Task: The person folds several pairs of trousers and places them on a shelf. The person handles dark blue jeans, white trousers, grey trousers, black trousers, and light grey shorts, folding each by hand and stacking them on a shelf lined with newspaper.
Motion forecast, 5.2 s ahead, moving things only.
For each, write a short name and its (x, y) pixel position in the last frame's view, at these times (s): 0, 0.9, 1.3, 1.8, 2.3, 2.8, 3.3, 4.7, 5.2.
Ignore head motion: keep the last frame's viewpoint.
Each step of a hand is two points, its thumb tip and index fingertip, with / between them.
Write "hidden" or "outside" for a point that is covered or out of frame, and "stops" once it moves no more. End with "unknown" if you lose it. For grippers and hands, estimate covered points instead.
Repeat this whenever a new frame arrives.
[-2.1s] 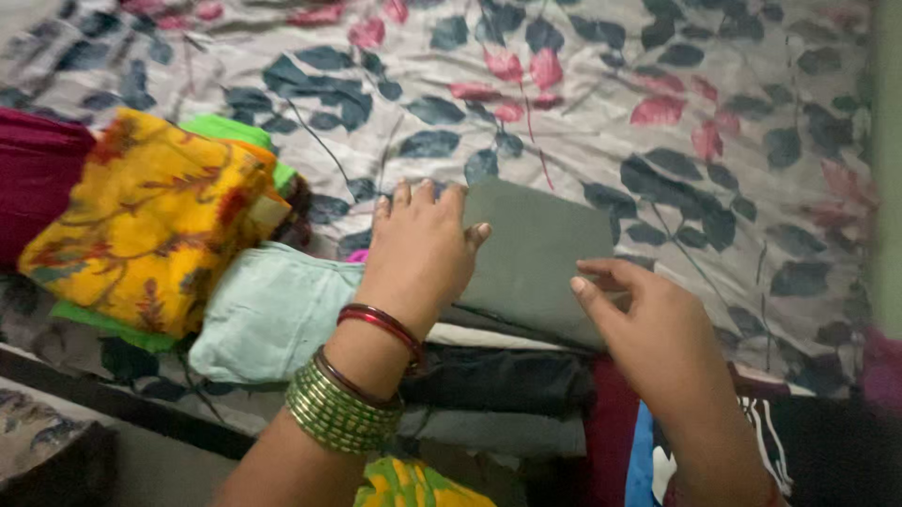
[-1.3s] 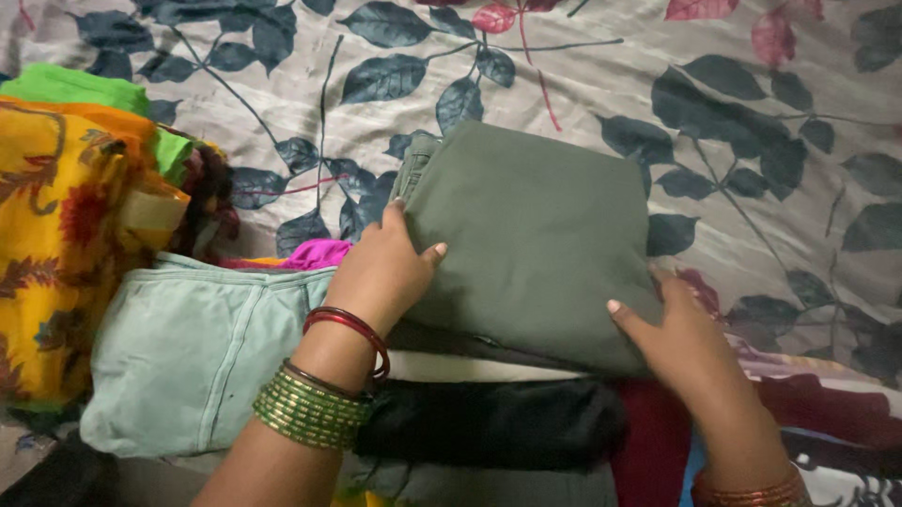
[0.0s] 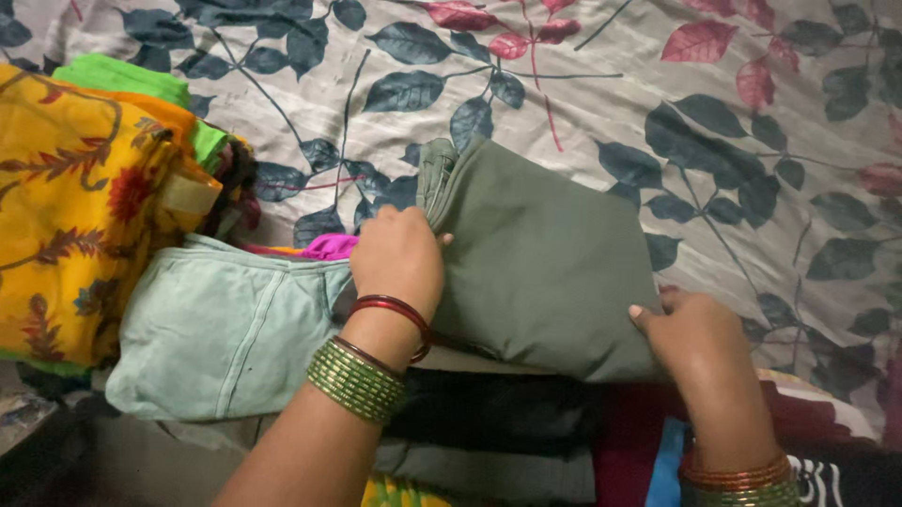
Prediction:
grey-green folded trousers: (536, 265) (559, 280) (569, 295) (581, 321) (637, 457) hidden hidden hidden hidden
left hand: (445, 237)/(415, 236) (472, 226)/(408, 192) (487, 223)/(420, 206) (491, 201)/(445, 195) (513, 235)/(450, 209) (448, 429)/(328, 317) unknown
right hand: (635, 316)/(666, 315) (627, 314)/(636, 309) (656, 301)/(651, 322) (664, 320)/(679, 284) (731, 437)/(761, 361) outside unknown

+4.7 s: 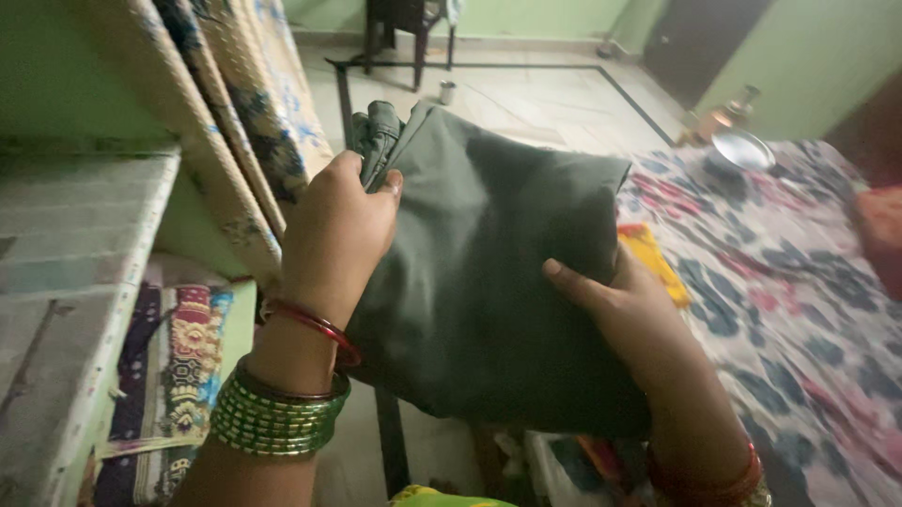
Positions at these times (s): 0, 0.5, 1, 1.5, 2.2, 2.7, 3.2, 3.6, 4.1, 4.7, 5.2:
grey-green folded trousers: (490, 275) (431, 262) (313, 252) (147, 247) outside outside outside outside outside outside hidden
left hand: (398, 175)/(365, 183) (315, 166)/(282, 182) (155, 182)/(123, 214) outside outside unknown
right hand: (553, 268)/(562, 244) (490, 243)/(497, 214) (372, 221)/(381, 199) (224, 198)/(238, 181) outside outside outside outside outside unknown

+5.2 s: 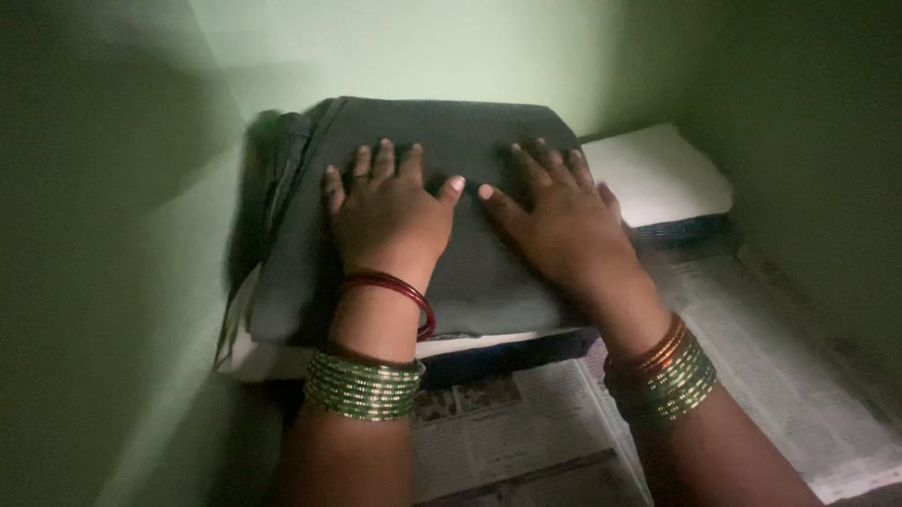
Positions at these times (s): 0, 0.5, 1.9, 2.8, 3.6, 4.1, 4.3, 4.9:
left hand: (456, 179)/(409, 147) (470, 182)/(416, 155) (683, 308)/(651, 274) unknown
right hand: (485, 193)/(519, 140) (495, 206)/(525, 162) (735, 359)/(722, 326) unknown

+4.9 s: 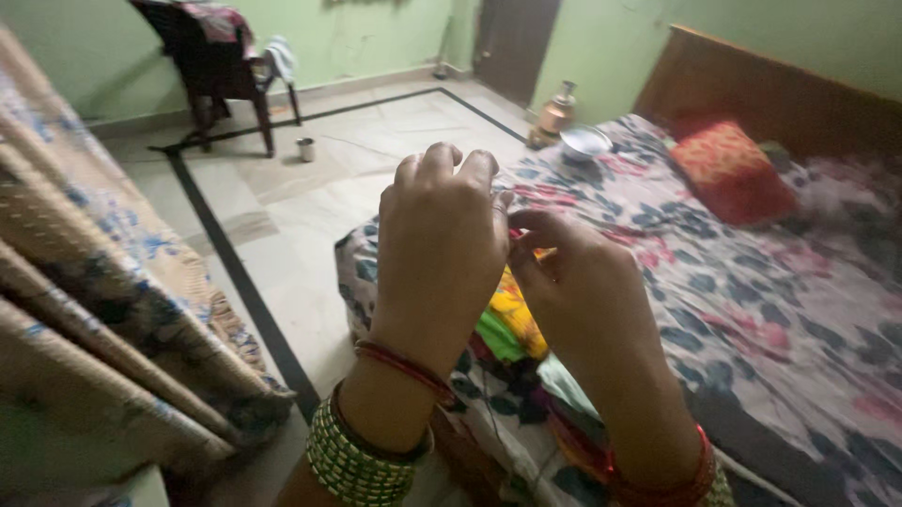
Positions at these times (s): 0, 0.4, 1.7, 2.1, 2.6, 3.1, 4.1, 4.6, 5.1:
dark charcoal folded trousers: hidden (648, 451) (648, 451) (648, 451) (648, 451) (648, 451) (637, 448) (639, 412) (639, 402)
left hand: (492, 200)/(481, 172) (613, 221)/(598, 194) (738, 299)/(733, 284) (700, 336)/(698, 323) (641, 366)/(643, 359) (599, 383)/(604, 377) (598, 386)/(598, 387) (614, 346)/(601, 313) (647, 373)/(639, 392)
right hand: (515, 244)/(514, 214) (615, 278)/(613, 252) (750, 317)/(750, 304) (718, 351)/(718, 342) (671, 381)/(670, 375) (630, 399)/(630, 388) (617, 407)/(613, 385) (674, 366)/(675, 363) (702, 362)/(693, 339)

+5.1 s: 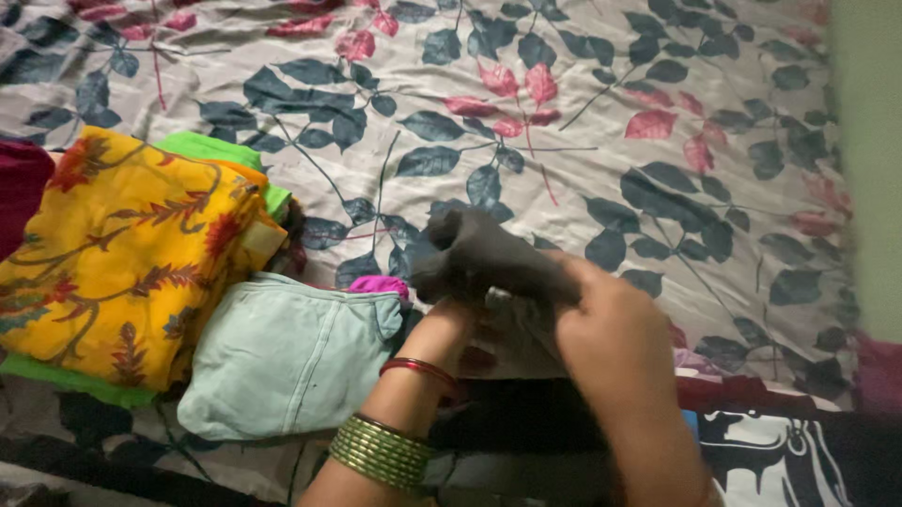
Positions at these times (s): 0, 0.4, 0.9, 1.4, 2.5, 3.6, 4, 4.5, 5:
dark charcoal folded trousers: (500, 268) (434, 278) (471, 271) (481, 236) (419, 249) (160, 353) outside outside outside
left hand: (494, 288)/(490, 307) (460, 321)/(466, 305) (439, 288)/(477, 276) (455, 315)/(491, 300) outside/(21, 325) unknown
right hand: (574, 308)/(554, 252) (488, 382)/(447, 302) (596, 392)/(590, 327) (885, 378)/(721, 347) unknown

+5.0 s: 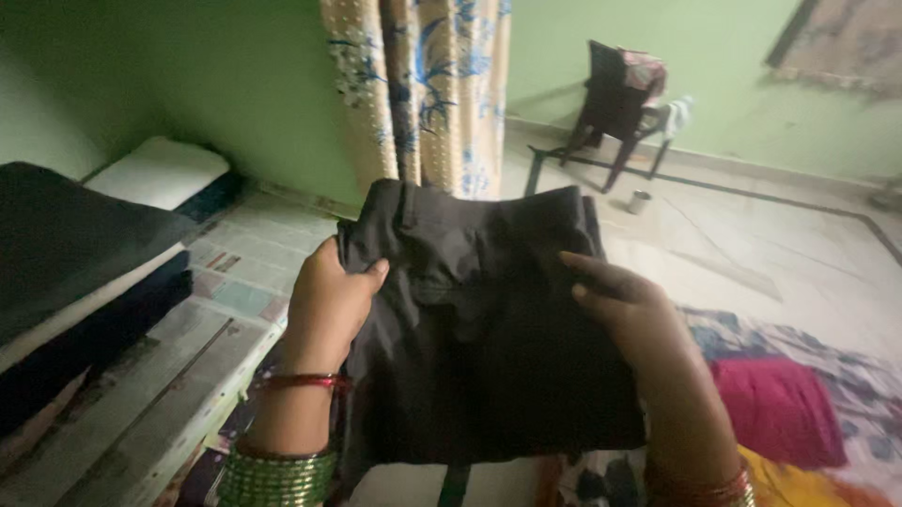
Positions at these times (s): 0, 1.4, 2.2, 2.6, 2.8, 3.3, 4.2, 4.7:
dark charcoal folded trousers: (479, 327) outside outside outside outside outside outside outside
left hand: (385, 260)/(363, 247) outside outside outside outside outside outside outside
right hand: (574, 291)/(563, 255) (51, 132)/(24, 103) outside outside outside outside outside outside

